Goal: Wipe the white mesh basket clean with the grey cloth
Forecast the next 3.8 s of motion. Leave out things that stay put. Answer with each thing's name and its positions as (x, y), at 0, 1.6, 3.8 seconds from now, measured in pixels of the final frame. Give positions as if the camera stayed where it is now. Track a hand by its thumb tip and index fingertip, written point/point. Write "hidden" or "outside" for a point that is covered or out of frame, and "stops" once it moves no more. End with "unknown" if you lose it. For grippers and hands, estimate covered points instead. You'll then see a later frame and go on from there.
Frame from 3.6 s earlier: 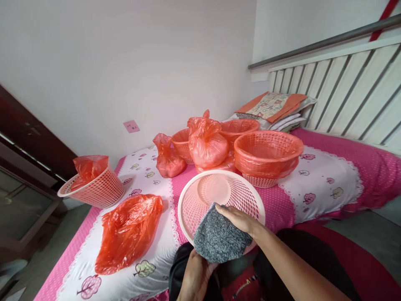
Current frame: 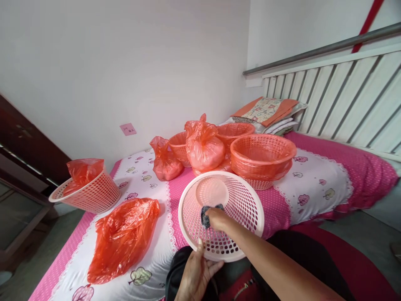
white mesh basket: (221, 214) (227, 222) (225, 218)
grey cloth: hidden (213, 208) (210, 222)
left hand: (206, 239)/(213, 242) (212, 249)/(213, 249) (203, 239)/(213, 245)

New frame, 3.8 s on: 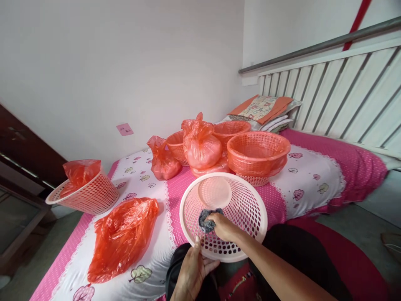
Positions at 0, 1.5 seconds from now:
grey cloth: (208, 219) (211, 210)
left hand: (201, 236)/(211, 242) (212, 250)/(210, 248)
right hand: (213, 229)/(203, 227) (200, 212)/(202, 208)

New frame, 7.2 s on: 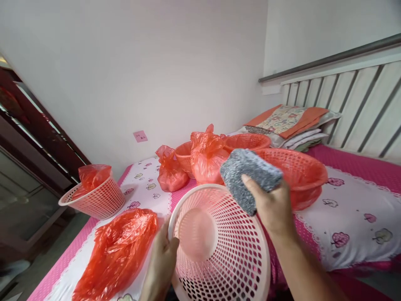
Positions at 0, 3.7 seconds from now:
white mesh basket: (216, 244) (178, 224)
left hand: (180, 239)/(180, 215) (172, 258)/(168, 245)

